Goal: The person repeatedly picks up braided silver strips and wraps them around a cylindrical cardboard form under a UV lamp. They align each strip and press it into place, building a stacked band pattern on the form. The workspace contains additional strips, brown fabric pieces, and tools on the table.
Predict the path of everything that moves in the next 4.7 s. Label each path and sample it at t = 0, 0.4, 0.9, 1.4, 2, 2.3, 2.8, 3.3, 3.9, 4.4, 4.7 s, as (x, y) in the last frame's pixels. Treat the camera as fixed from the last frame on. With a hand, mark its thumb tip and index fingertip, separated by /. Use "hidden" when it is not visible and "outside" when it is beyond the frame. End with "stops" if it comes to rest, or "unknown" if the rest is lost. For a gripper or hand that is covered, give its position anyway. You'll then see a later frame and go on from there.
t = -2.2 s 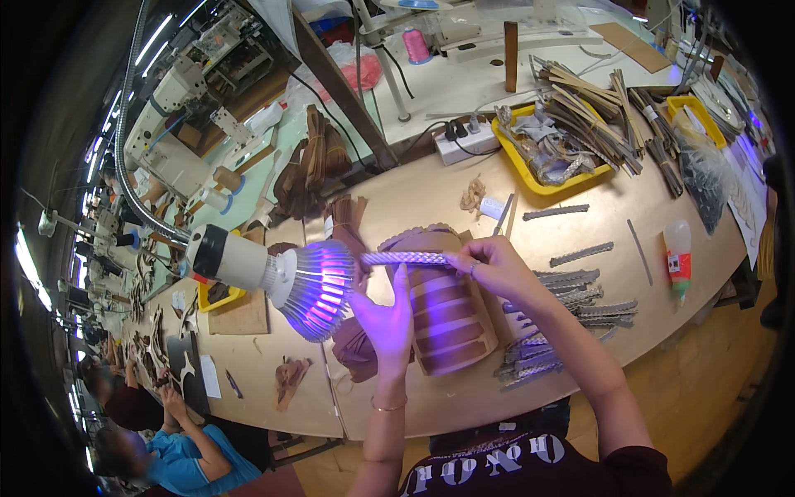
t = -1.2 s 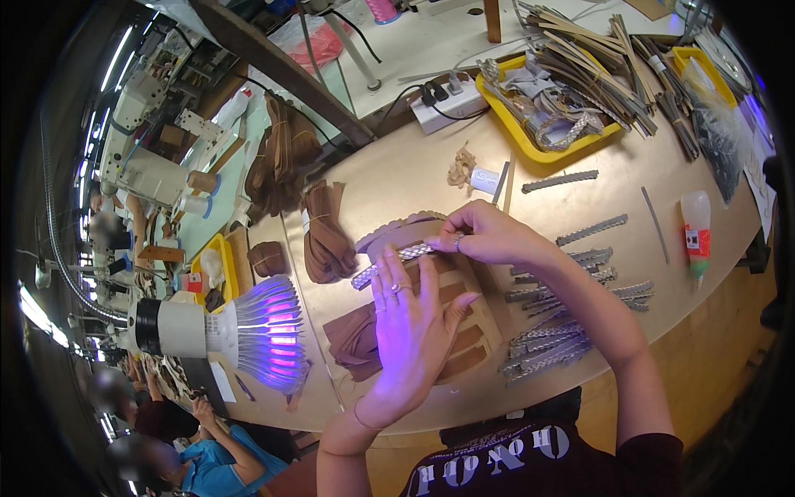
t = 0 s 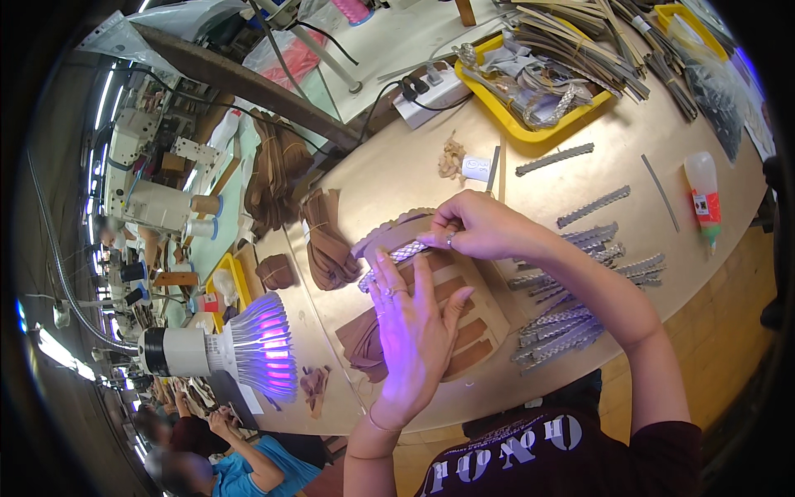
braided silver strip with brown backing: (400, 255) (398, 257) (389, 253) (385, 322) (422, 313) (454, 302) (388, 355) (441, 388) (397, 401) (399, 373) hidden
left hand: (467, 290)/(415, 254) (470, 291)/(416, 254) (440, 291)/(398, 254) (350, 336)/(347, 311) (366, 334)/(364, 307) (401, 316)/(410, 291) (345, 348)/(349, 323) (436, 366)/(447, 352) (402, 407)/(404, 398) (401, 380)/(395, 375) (402, 376)/(400, 374)
right hand: (424, 243)/(441, 245) (425, 244)/(440, 248) (418, 237)/(433, 243) (446, 346)/(447, 310) (487, 297)/(486, 300) (517, 290)/(517, 297) (525, 324)/(519, 297) (605, 195)/(611, 178) outside unknown

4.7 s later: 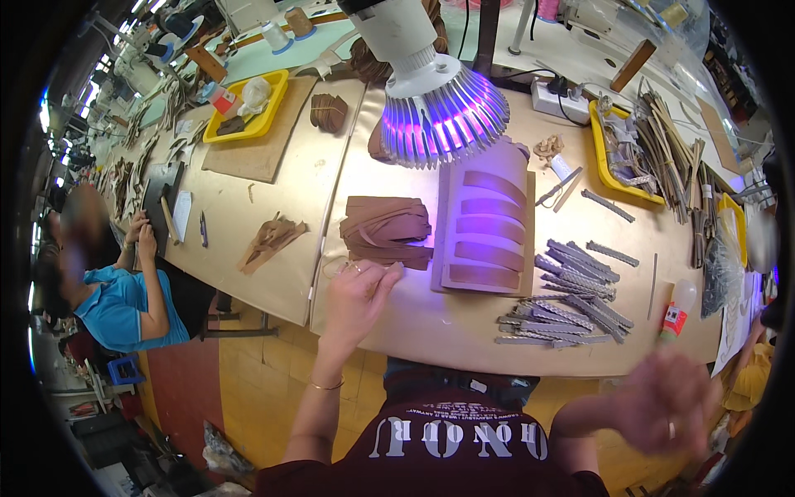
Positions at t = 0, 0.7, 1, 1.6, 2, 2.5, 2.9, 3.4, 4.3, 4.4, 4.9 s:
braided silver strip: hidden hidden hidden hidden hidden hidden hidden (580, 257) (557, 165) (523, 162) (533, 220)
gray braided strip: (612, 253) (612, 253) (612, 253) (612, 253) (607, 254) (621, 242) stops
left hand: (390, 277)/(389, 274) (465, 205)/(475, 182) (500, 194)/(492, 178) (486, 190)/(481, 169) (414, 240)/(418, 230) (444, 267)/(446, 253) (433, 276)/(439, 262) (447, 283)/(454, 269) (470, 201)/(473, 177) (465, 189)/(462, 166) (437, 203)/(416, 174)
right hand: (672, 413)/(679, 403) (611, 279)/(619, 271) (597, 260)/(604, 251) (568, 227)/(576, 217) (613, 265)/(620, 253) (619, 246)/(628, 238) (597, 213)/(605, 201) (583, 262)/(589, 255) (550, 181)/(547, 184) (519, 180)/(518, 177) (539, 178)/(505, 193)

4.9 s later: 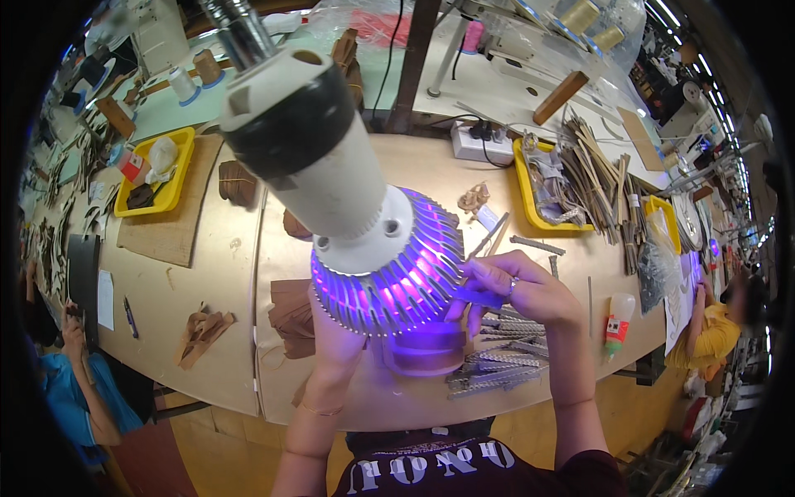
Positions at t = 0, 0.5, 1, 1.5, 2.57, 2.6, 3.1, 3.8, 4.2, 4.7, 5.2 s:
braided silver strip: (472, 296) (453, 302) (448, 298) (431, 356) (455, 349) (454, 348) (453, 348) (459, 369) (459, 367) (461, 333) (448, 300)
left hand: (368, 289)/(340, 254) (427, 305)/(433, 289) (436, 306)/(443, 290) (435, 329)/(453, 319) (449, 364)/(455, 348) (449, 364)/(455, 347) (450, 359)/(458, 341) (424, 381)/(445, 355) (429, 384)/(451, 357) (417, 354)/(421, 312) (421, 324)/(405, 286)
right hand: (478, 262)/(439, 272) (472, 298)/(451, 318) (471, 295)/(464, 321) (470, 330)/(476, 306) (465, 342)/(477, 338) (465, 342)/(477, 339) (462, 346)/(459, 333) (531, 353)/(518, 320) (511, 332)/(513, 311) (510, 324)/(516, 301) (487, 299)/(496, 270)

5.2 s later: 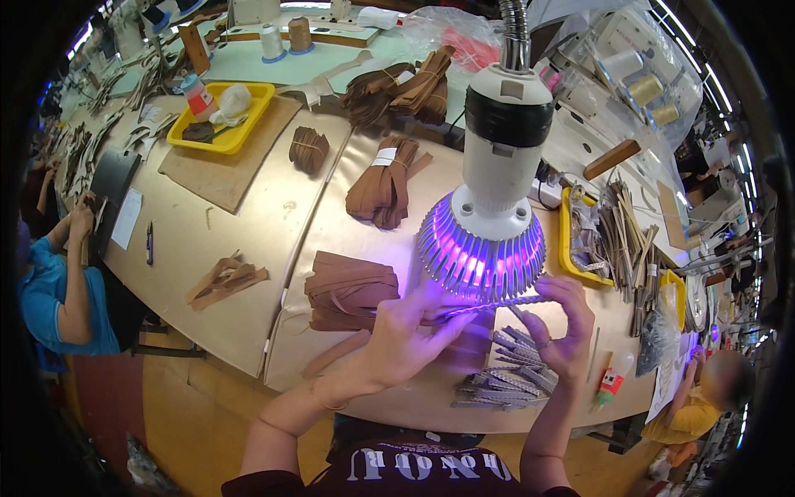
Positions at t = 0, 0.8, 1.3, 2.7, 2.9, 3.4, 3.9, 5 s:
braided silver strip: (491, 306) (471, 310) (458, 312) (476, 274) (475, 280) (467, 273) (463, 268) (461, 267)
left hand: (462, 322)/(459, 283) (444, 279)/(433, 238) (452, 282)/(461, 261) (456, 282)/(451, 268) (457, 282)/(456, 268) (450, 277)/(443, 250) unknown
right hand: (522, 314)/(536, 290) (504, 298)/(496, 289) (471, 311)/(488, 254) (505, 272)/(508, 255) (507, 270)/(511, 252) (505, 282)/(510, 261) (498, 329)/(509, 302) (498, 338)/(512, 306)

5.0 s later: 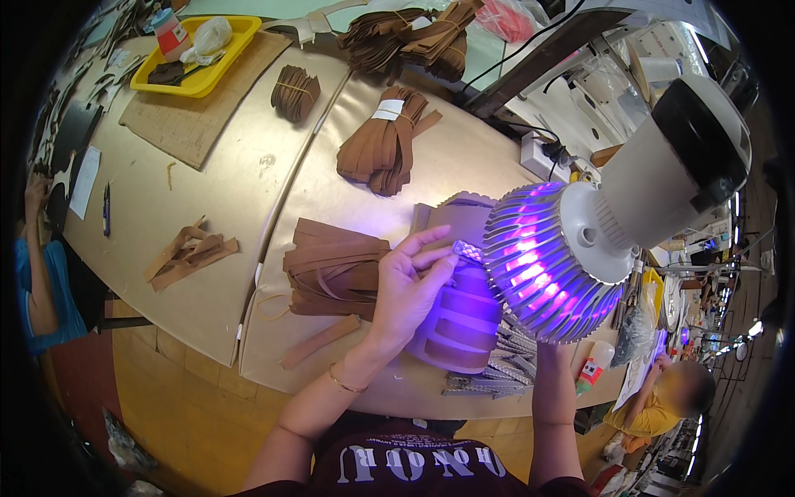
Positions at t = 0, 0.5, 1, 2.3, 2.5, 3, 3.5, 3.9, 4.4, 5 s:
braided silver strip: (473, 252) (466, 251) (427, 285) (466, 254) (463, 253) (460, 253) (451, 248) (482, 253) (469, 257) (468, 240)
left hand: (454, 259)/(449, 227) (439, 257)/(435, 227) (431, 296)/(439, 277) (418, 277)/(437, 253) (411, 274)/(429, 251) (410, 275)/(430, 252) (417, 275)/(434, 251) (411, 266)/(397, 213) (475, 266)/(479, 248) (480, 315)/(488, 260)
right hand: (511, 339)/(527, 304) (511, 334)/(527, 298) (510, 267)/(521, 238) (496, 274)/(489, 285) (495, 270)/(482, 284) (488, 269)/(478, 279) (468, 262)/(466, 266) (512, 281)/(502, 289) (503, 283)/(493, 290) (480, 249)/(477, 257)

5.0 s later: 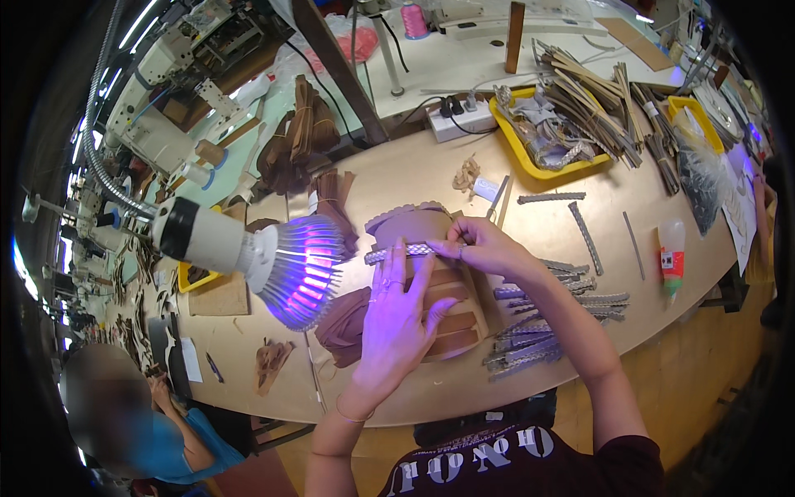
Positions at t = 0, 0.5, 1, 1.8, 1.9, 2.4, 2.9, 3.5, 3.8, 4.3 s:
left hand: (453, 301)/(427, 255) (453, 305)/(431, 258) (455, 299)/(431, 254) (452, 295)/(430, 255) (455, 295)/(431, 255) (452, 294)/(431, 255) (452, 294)/(430, 255) (456, 297)/(431, 256) (454, 294)/(431, 257) (398, 262)/(382, 227)
right hand: (430, 246)/(447, 249) (433, 244)/(442, 249) (434, 249)/(445, 254) (436, 245)/(446, 264) (436, 246)/(449, 265) (434, 252)/(449, 262) (437, 251)/(448, 259) (436, 253)/(444, 259) (434, 255)/(450, 261) (446, 247)/(450, 249)

